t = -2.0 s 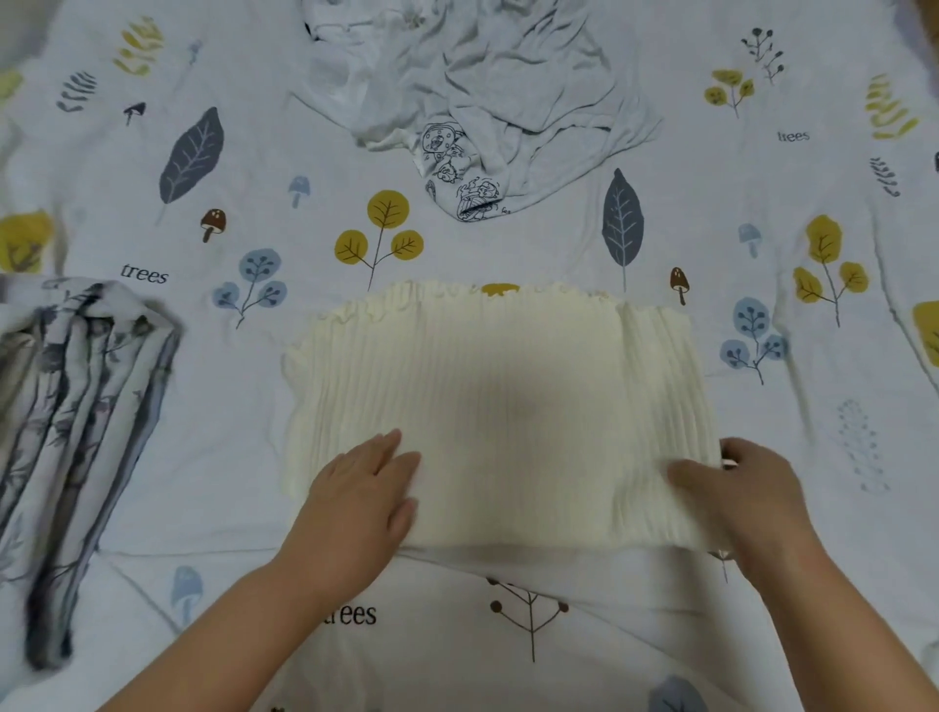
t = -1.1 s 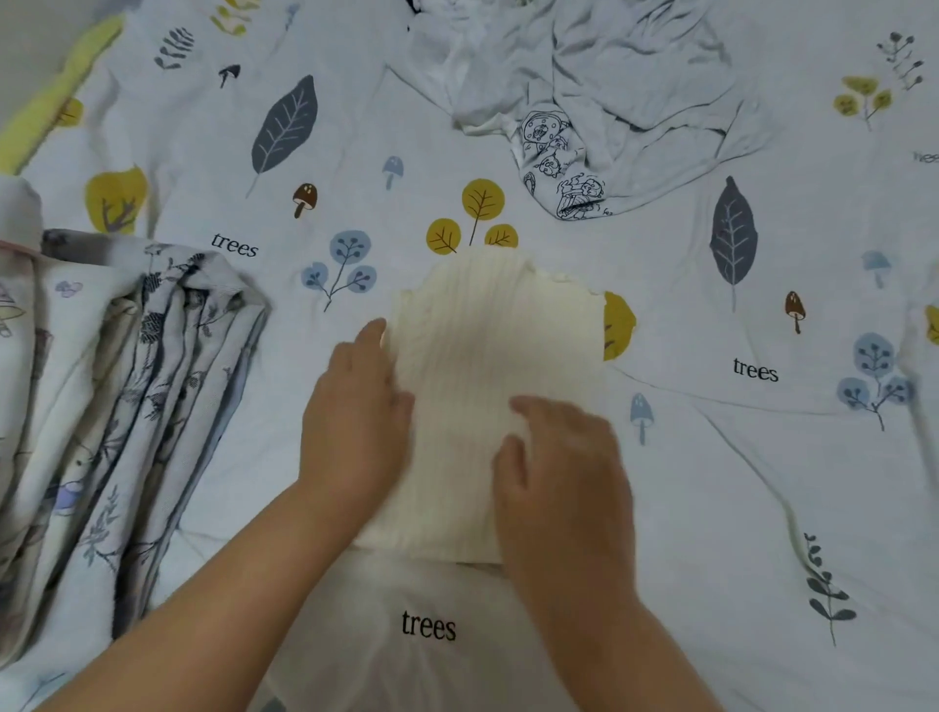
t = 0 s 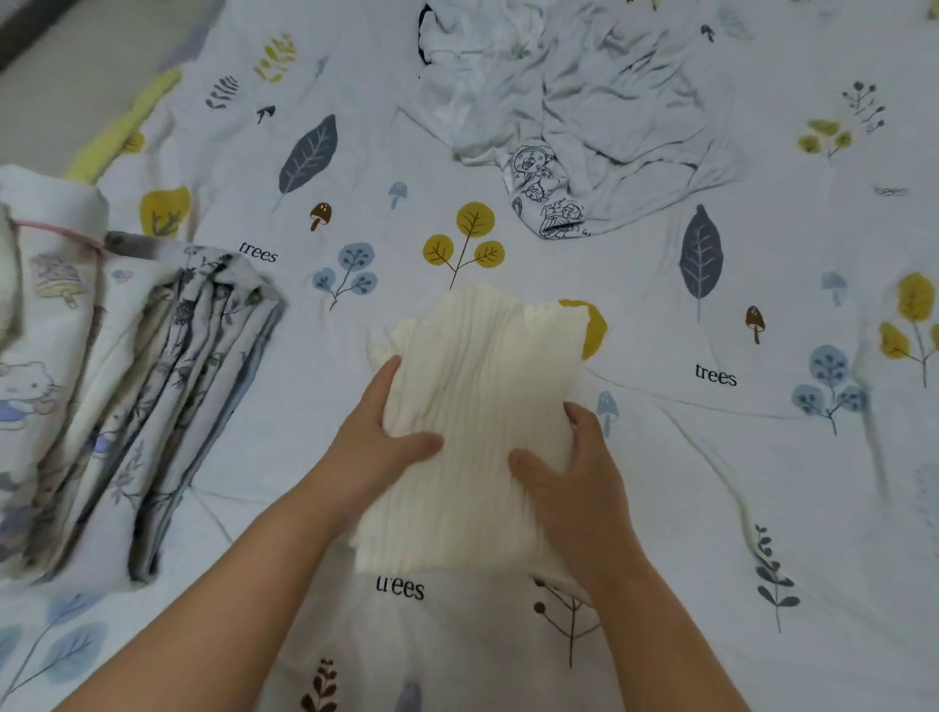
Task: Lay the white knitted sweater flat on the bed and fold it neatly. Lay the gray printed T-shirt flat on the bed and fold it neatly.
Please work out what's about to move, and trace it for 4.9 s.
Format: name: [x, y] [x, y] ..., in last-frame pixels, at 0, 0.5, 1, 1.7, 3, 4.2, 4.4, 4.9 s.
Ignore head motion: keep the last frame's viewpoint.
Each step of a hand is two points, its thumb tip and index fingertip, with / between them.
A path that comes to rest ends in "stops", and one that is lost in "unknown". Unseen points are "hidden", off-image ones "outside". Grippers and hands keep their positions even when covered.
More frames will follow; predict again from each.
white knitted sweater: [477, 433] [450, 430] [10, 372] outside outside outside outside hidden
left hand: [442, 438]/[405, 354] [322, 448]/[197, 230] unknown
right hand: [513, 448]/[548, 395] [494, 490]/[580, 311] unknown

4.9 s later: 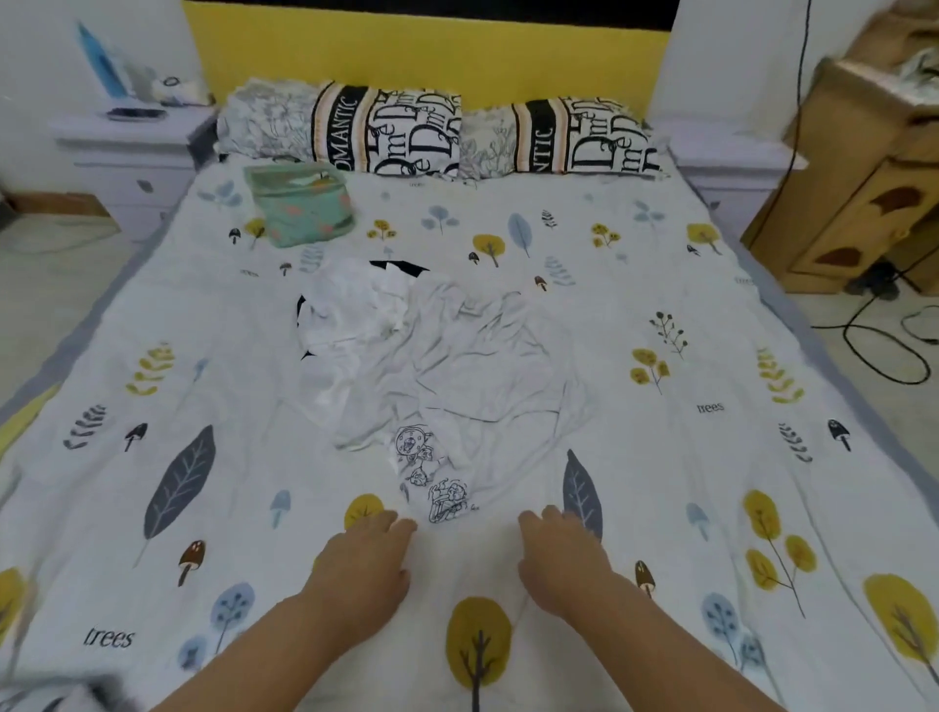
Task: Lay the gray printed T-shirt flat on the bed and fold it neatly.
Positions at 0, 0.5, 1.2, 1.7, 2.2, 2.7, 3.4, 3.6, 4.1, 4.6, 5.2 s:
gray printed T-shirt: [484, 393] [481, 395] [497, 460] hidden hidden hidden hidden hidden hidden hidden hidden
left hand: [407, 552]/[416, 509] [446, 513]/[455, 481] [428, 456]/[407, 470] unknown
right hand: [534, 545]/[523, 519] [500, 485]/[487, 465] [508, 503]/[485, 485] unknown

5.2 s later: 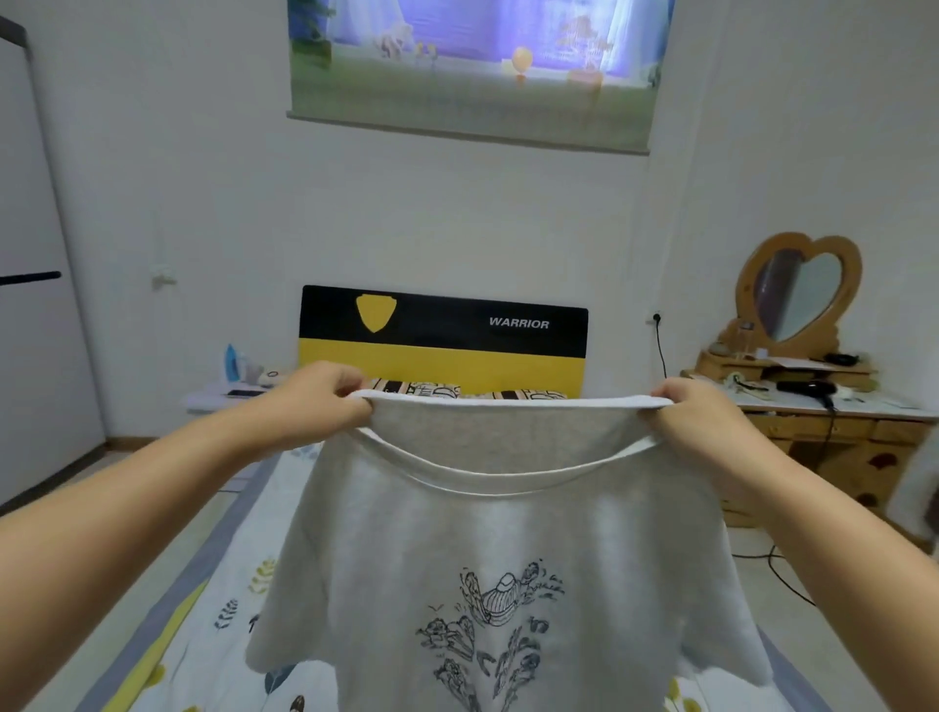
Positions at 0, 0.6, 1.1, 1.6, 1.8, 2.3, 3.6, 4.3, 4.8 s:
gray printed T-shirt: [499, 602] [534, 709] outside outside outside outside outside outside outside
left hand: [366, 408]/[362, 421] [391, 585]/[371, 574] outside outside [180, 671]/outside [361, 630]/[321, 664] [373, 667]/[363, 677] outside outside
right hand: [645, 405]/[633, 415] [678, 587]/[696, 597] [659, 639]/[674, 657] outside outside [638, 644]/[668, 664] [527, 668]/[534, 680] outside [569, 706]/outside

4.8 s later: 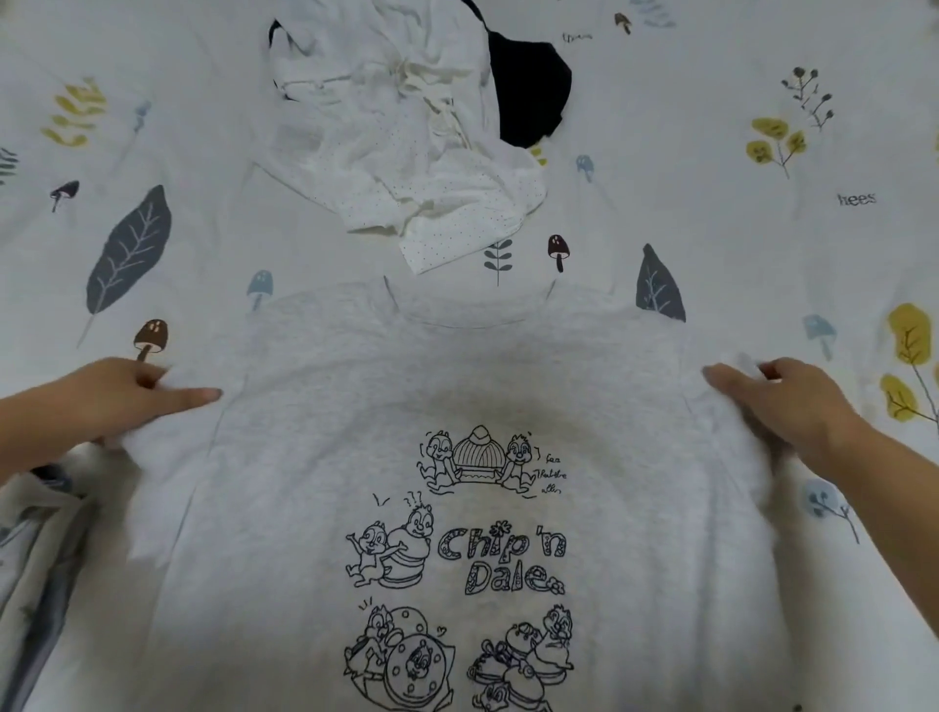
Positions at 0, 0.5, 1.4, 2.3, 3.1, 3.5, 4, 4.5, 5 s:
gray printed T-shirt: [462, 558] [455, 551] [485, 551] [469, 547] [478, 553] [507, 547] [492, 545] [465, 552] [412, 553]
left hand: [225, 392]/[179, 416] [224, 370]/[212, 329] [593, 387]/[552, 375] [449, 429]/[485, 412] [677, 337]/[676, 274] [681, 300]/[677, 299] [605, 403]/[615, 348] [245, 373]/[269, 340] [160, 375]/[132, 406]
right hand: [701, 369]/[728, 390] [745, 411]/[770, 435] [660, 474]/[672, 413] [622, 599]/[597, 541] [721, 464]/[721, 487] [738, 431]/[742, 429] [646, 462]/[662, 410] [426, 393]/[415, 379] [279, 398]/[273, 383]

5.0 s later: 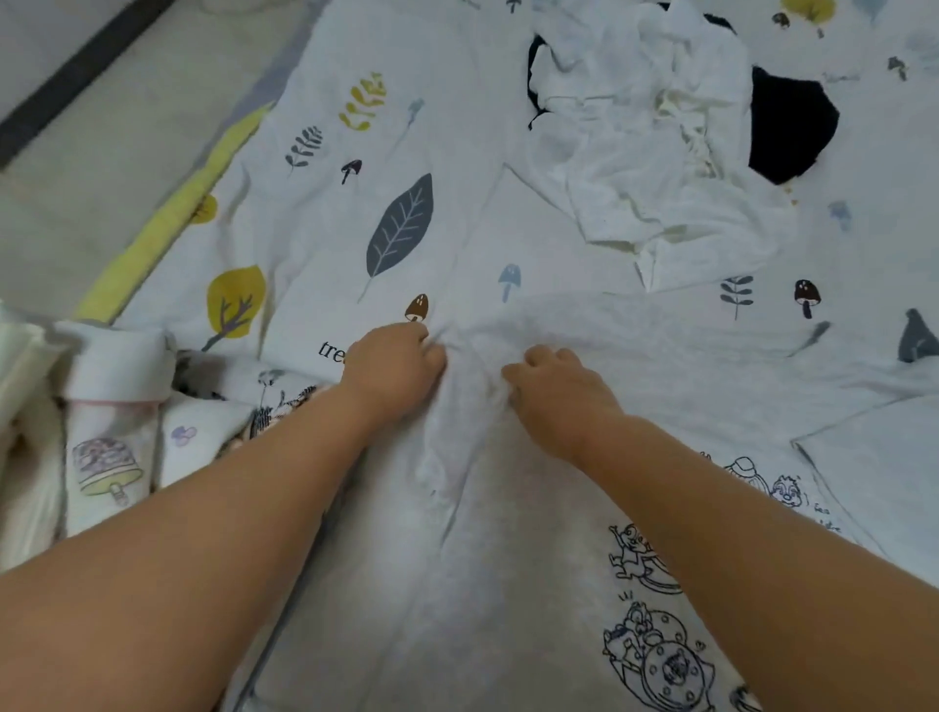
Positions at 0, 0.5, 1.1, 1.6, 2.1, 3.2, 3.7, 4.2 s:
gray printed T-shirt: [646, 565] [701, 583] [713, 590] [701, 590] [699, 584] [683, 711] outside outside
left hand: [430, 341]/[414, 363] [613, 462]/[618, 459] [544, 559]/[532, 571] [506, 471]/[495, 485] [565, 494]/[514, 496] [517, 709]/[530, 647] outside outside
right hand: [523, 384]/[507, 368] [563, 397]/[554, 389] [673, 429]/[656, 424] [564, 343]/[581, 354] [593, 382]/[622, 362] outside outside outside

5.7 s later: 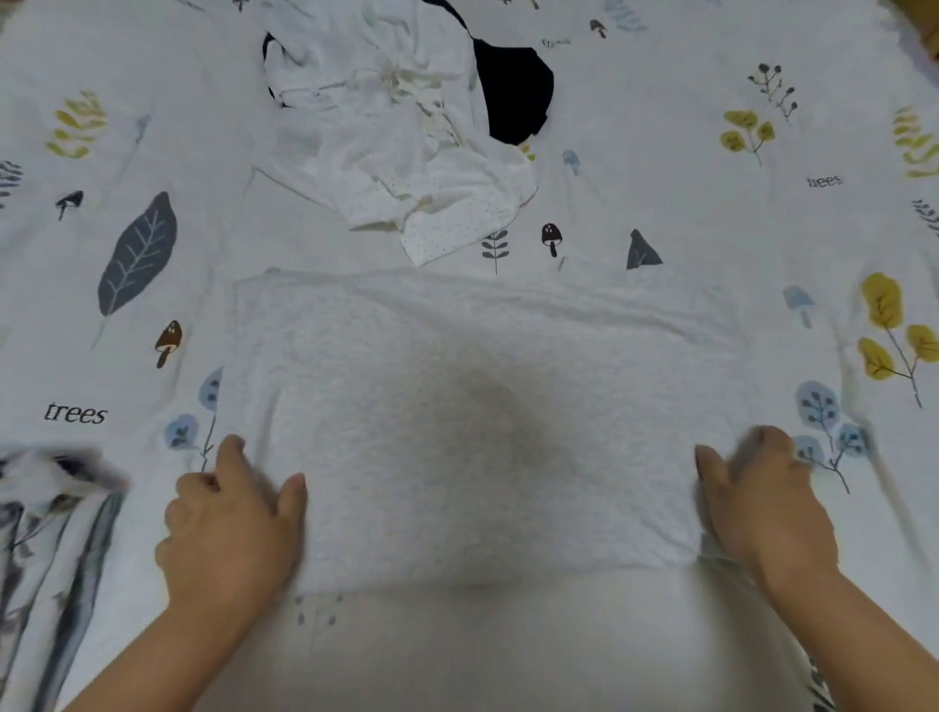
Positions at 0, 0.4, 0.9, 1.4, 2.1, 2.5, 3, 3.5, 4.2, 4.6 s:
gray printed T-shirt: [491, 429] [513, 449] [512, 486] [441, 519] [367, 483] [363, 490] [370, 493] [358, 507] [389, 469] [383, 470]
left hand: [294, 480]/[232, 443] [235, 520]/[218, 483] [473, 548]/[468, 469] [355, 450]/[383, 442] [361, 473]/[361, 402] [219, 370]/[221, 373] [296, 644]/[306, 532] [202, 642]/[212, 649] [266, 368]/[228, 320] [326, 453]/[292, 390]
right hand: [699, 449]/[754, 439] [763, 520]/[795, 486] [741, 549]/[757, 552] [560, 477]/[593, 491] [365, 604]/[352, 551] [466, 544]/[451, 478] [517, 614]/[450, 517] [520, 635]/[472, 597] [504, 398]/[528, 377] [456, 460]/[487, 399]

